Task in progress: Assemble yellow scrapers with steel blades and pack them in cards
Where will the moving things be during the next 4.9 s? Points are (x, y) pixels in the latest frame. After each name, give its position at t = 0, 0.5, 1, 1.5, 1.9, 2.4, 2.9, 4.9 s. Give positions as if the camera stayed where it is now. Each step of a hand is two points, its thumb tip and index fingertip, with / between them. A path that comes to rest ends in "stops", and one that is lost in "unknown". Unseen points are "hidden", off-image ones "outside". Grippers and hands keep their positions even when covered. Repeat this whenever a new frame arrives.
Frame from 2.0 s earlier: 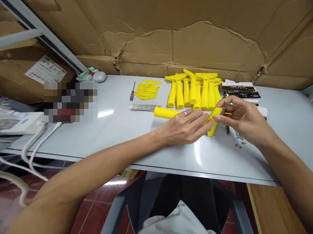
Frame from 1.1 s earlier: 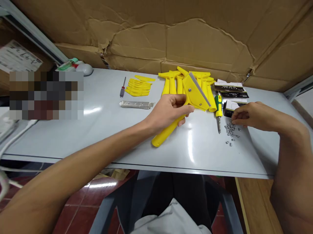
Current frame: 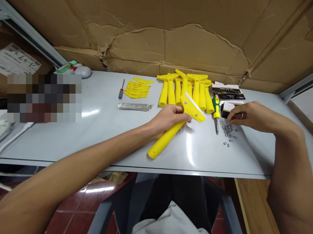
yellow scraper with steel blade: (177, 126) (177, 127) (178, 125) (179, 132) (179, 132) (182, 126) (180, 128) (174, 122)
green and yellow screwdriver: (216, 111) (216, 111) (216, 111) (216, 111) (216, 111) (216, 111) (216, 111) (225, 103)
small metal screw: hidden hidden (224, 116) (200, 121) (199, 119) hidden hidden hidden
left hand: (193, 121)/(190, 121) (194, 121)/(190, 122) (195, 115)/(190, 119) (202, 119)/(193, 127) (202, 118)/(196, 123) (203, 119)/(195, 124) (200, 123)/(192, 128) (187, 124)/(188, 125)
right hand: (232, 121)/(229, 124) (229, 122)/(226, 125) (227, 116)/(227, 119) (203, 121)/(201, 123) (201, 121)/(199, 120) (200, 128)/(210, 114) (197, 130)/(203, 120) (224, 101)/(227, 84)

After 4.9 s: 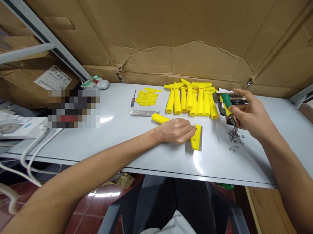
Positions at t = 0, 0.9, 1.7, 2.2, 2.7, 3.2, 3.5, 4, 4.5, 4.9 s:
green and yellow screwdriver: (229, 109) (219, 107) (214, 104) (216, 103) (215, 108) (219, 104) (218, 103) (216, 105) stops
left hand: (192, 130)/(193, 131) (193, 134)/(190, 135) (196, 132)/(190, 134) stops
right hand: (227, 108)/(229, 91) (207, 119)/(228, 83) (216, 113)/(221, 86) (217, 115)/(222, 84) (211, 119)/(220, 92) (222, 107)/(229, 88) (224, 110)/(227, 86) (217, 108)/(228, 90) (215, 115)/(230, 90) (220, 113)/(227, 90)

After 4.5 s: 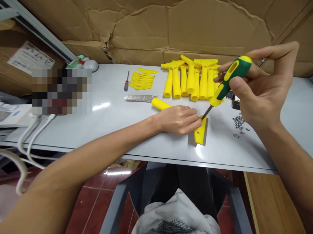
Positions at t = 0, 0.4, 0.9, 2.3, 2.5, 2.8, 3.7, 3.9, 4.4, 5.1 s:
yellow scraper with steel blade: (181, 117) (181, 117) (182, 116) (188, 117) stops
green and yellow screwdriver: (227, 83) (229, 84) (227, 82) (240, 76) (245, 76) (244, 74) (246, 77) (243, 77) (234, 85) (231, 85)
left hand: (200, 120)/(194, 122) (199, 119)/(194, 122) (199, 118)/(194, 120) (213, 128)/(211, 118) (268, 230)/(269, 223) (208, 205)/(203, 203) (163, 216)/(162, 230) (165, 215)/(171, 214) (192, 124)/(195, 118) (193, 120)/(194, 119)
right hand: (225, 94)/(251, 56) (232, 92)/(245, 57) (232, 93)/(242, 43) (247, 67)/(261, 61) (251, 71)/(267, 61) (250, 67)/(268, 60) (251, 69)/(269, 60) (247, 68)/(265, 58) (233, 78)/(255, 58) (229, 81)/(250, 62)

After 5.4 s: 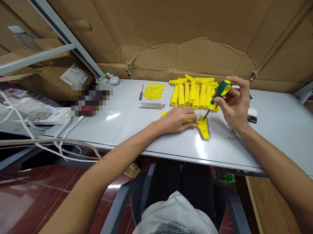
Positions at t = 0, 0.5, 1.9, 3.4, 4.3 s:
right hand: (214, 101)/(226, 80) (217, 101)/(226, 82) (222, 98)/(223, 78) (217, 107)/(220, 82) (208, 113)/(220, 85)

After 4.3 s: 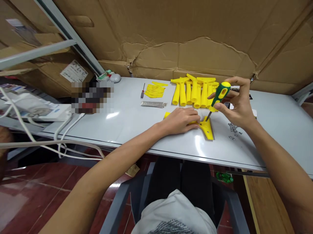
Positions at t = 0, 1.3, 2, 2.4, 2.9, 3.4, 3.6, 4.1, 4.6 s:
green and yellow screwdriver: (218, 98) (218, 97) (228, 92) (222, 96) (220, 97) (221, 101) (219, 100) (221, 98) (222, 95)
right hand: (210, 112)/(223, 85) (213, 111)/(222, 83) (216, 107)/(230, 73) (217, 106)/(222, 78) (218, 107)/(219, 80) (220, 111)/(217, 89) (214, 112)/(219, 87) (215, 107)/(222, 76) (217, 102)/(226, 71)

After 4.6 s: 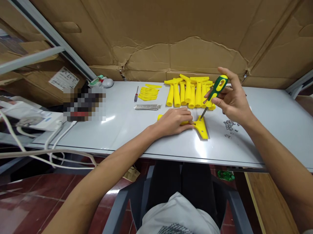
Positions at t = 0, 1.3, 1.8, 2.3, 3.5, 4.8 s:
green and yellow screwdriver: (214, 94) (209, 97) stops
small gray and red screwdriver: (136, 94) (136, 94) (136, 94) (139, 96) (79, 209) (129, 86)
left hand: (195, 127)/(190, 125) (197, 127)/(192, 124) (137, 89)/(140, 93) (140, 92)/(139, 94) (99, 194)/(86, 200) (135, 81)/(132, 91)
right hand: (209, 102)/(217, 69) (199, 108)/(211, 82) (200, 109)/(207, 84) (203, 106)/(208, 84) (200, 109)/(208, 83) (201, 109)/(208, 84)

